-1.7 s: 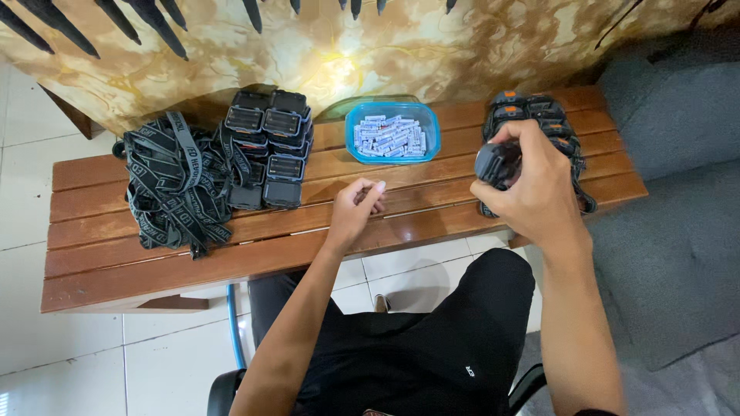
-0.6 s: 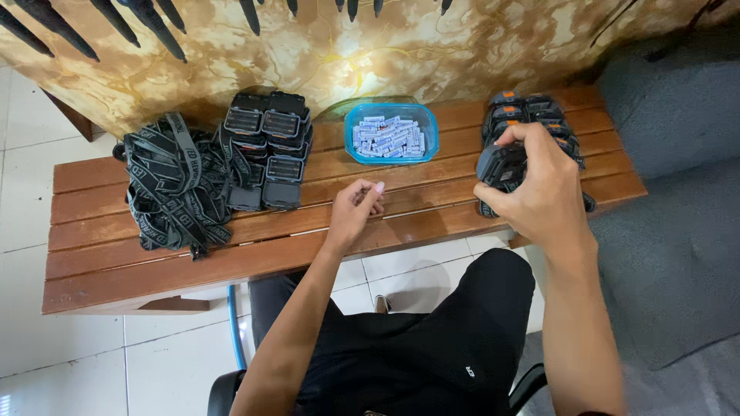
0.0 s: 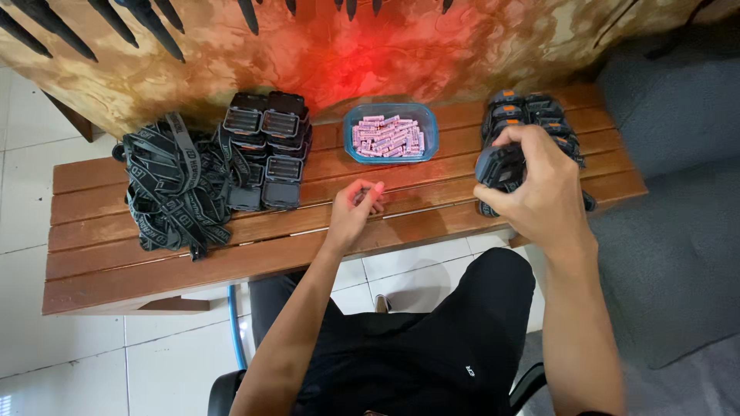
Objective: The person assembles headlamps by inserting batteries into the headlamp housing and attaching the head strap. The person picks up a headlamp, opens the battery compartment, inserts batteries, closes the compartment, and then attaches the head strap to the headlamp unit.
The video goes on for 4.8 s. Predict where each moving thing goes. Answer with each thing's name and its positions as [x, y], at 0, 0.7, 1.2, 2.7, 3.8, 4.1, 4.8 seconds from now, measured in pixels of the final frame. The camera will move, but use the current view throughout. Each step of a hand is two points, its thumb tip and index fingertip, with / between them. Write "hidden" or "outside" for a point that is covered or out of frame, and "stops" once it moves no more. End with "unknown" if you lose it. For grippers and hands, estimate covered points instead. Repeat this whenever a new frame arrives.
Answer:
gray headlamp with orange button: [499, 166] [501, 166] [502, 165] [393, 197] stops
open black headlamp housing: [282, 183] [282, 183] [282, 183] [282, 183] [264, 180] [244, 206] [252, 227]
left hand: [381, 186]/[383, 191] [381, 185]/[382, 190] [382, 185]/[382, 191] [391, 198]/[391, 181] [221, 183]/[230, 183] [251, 195]/[244, 188] [269, 236]/[232, 219]
right hand: [487, 178]/[500, 147] [484, 174]/[503, 146] [485, 174]/[506, 143] [389, 212]/[401, 186] [397, 203]/[409, 181] stops

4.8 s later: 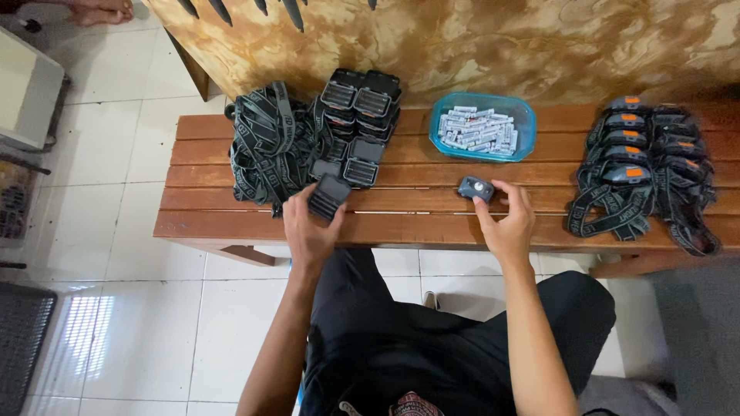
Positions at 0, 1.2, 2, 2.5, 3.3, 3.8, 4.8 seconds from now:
open black headlamp housing: [328, 196] [369, 158] [361, 162] stops
black and gray lettered head strap: hidden hidden [263, 146] [227, 103] [462, 237] [491, 233] [493, 278]
left hand: [343, 208]/[314, 185] [327, 162]/[316, 146] [273, 149]/[267, 145] [202, 81]/[219, 90] [460, 227]/[458, 218] [433, 237]/[423, 230] [460, 298]/[472, 256]
right hand: [478, 200]/[494, 183] [381, 167]/[390, 160] [409, 177]/[417, 175] [435, 190]/[442, 184] [464, 235]/[464, 227] [571, 231]/[575, 231] [557, 275]/[560, 255]

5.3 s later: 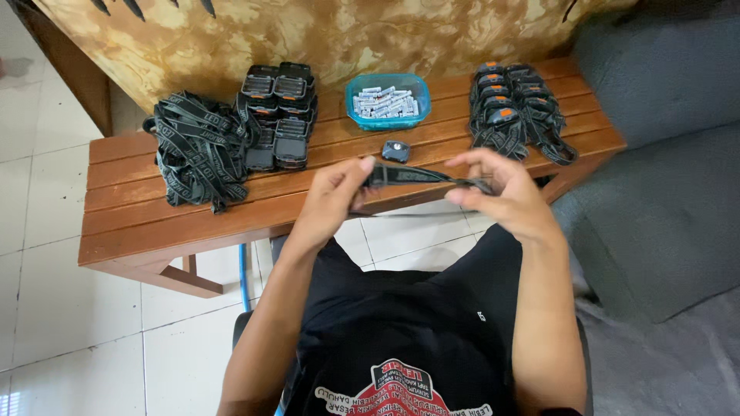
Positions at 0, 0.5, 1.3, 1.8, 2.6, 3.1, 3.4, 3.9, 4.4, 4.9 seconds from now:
black and gray lettered head strap: [416, 179] [436, 169] [403, 192] [408, 207] [408, 218] [391, 227] [396, 224] [409, 225] [416, 226] [418, 211]
left hand: [368, 159]/[377, 189] [356, 159]/[359, 173] [407, 207]/[408, 184] [427, 216]/[425, 186] [416, 215]/[424, 193] [421, 209]/[425, 186] [387, 191]/[389, 179] [414, 216]/[412, 192] [428, 230]/[432, 194] [405, 215]/[408, 189]
right hand: [449, 196]/[449, 163] [498, 164]/[496, 152] [445, 220]/[445, 175] [430, 219]/[431, 207] [427, 227]/[420, 204] [428, 221]/[417, 203] [401, 248]/[398, 239] [423, 229]/[430, 220] [443, 230]/[449, 223] [475, 201]/[476, 188]

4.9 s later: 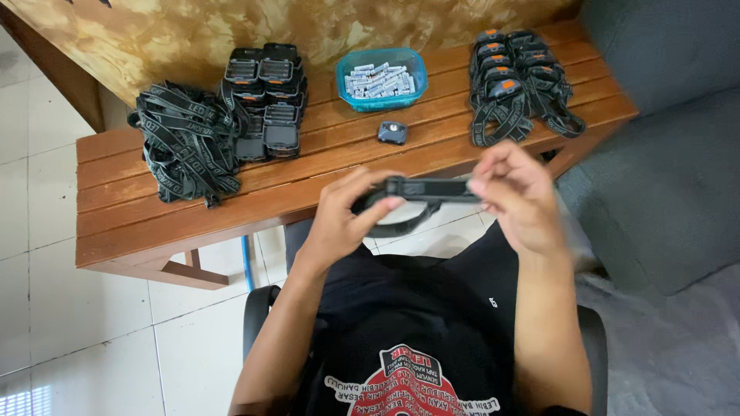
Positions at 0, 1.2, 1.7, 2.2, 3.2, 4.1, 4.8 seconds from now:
black and gray lettered head strap: [414, 198] [400, 205] [390, 202] [381, 201] [398, 220] [394, 219] [391, 212]
left hand: [400, 203]/[402, 175] [361, 197]/[355, 176] [365, 197]/[371, 175] [333, 169]/[328, 169] [403, 218]/[409, 193] [398, 218]/[396, 187] [384, 201]/[383, 185]
right hand: [474, 183]/[475, 170] [436, 200]/[433, 182] [427, 180]/[421, 175] [414, 214]/[408, 201] [406, 195]/[406, 181] [416, 203]/[409, 200] [401, 229]/[396, 180]

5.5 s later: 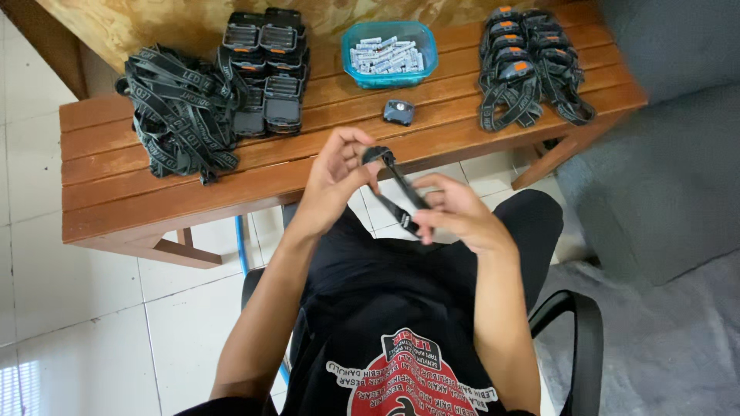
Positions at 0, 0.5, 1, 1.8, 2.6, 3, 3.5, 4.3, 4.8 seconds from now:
gray headlamp with orange button: [399, 112] [399, 112] [399, 112] [399, 112] [406, 118] [417, 150] [406, 179] [402, 190] [407, 191]
black and gray lettered head strap: [395, 191] [417, 180] [420, 184] [447, 183] [441, 196] [453, 192] [446, 215] [438, 219] [429, 233]
left hand: [377, 167]/[372, 139] [406, 197]/[404, 167] [423, 178]/[434, 154] [423, 145]/[418, 133] [416, 136]/[398, 108] [412, 132]/[421, 151] [389, 175]/[403, 161] [404, 193]/[393, 175] [404, 198]/[404, 173]
right hand: [417, 221]/[406, 192] [443, 178]/[436, 153] [422, 181]/[419, 158] [464, 168]/[455, 165] [449, 182]/[446, 167] [458, 177]/[456, 157] [433, 206]/[428, 192] [445, 193]/[437, 209] [429, 210]/[425, 201]

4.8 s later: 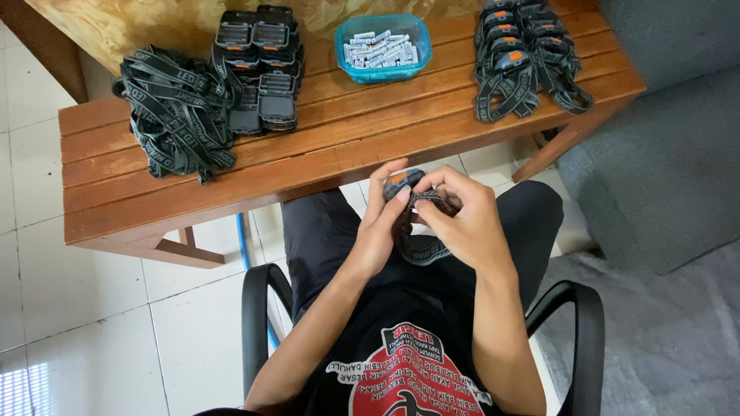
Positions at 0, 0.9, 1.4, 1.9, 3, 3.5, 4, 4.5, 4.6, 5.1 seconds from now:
gray headlamp with orange button: [402, 185] [408, 197] [401, 193] [405, 196] [397, 193] [400, 193] [402, 200] [399, 200] [401, 201] [396, 195]
left hand: [399, 192]/[398, 167] [410, 212]/[412, 182] [406, 206]/[410, 175] [417, 209]/[416, 172] [407, 199]/[408, 167] [416, 208]/[409, 165] [417, 208]/[416, 174] [384, 183]/[406, 184] [386, 183]/[411, 186] [388, 184]/[404, 176]
right hand: [424, 203]/[419, 194] [439, 189]/[438, 207] [449, 187]/[447, 192] [438, 195]/[436, 201] [458, 189]/[449, 179] [433, 200]/[432, 199] [436, 195]/[435, 194] [434, 201]/[430, 196] [433, 205]/[431, 200] [431, 199]/[431, 188]

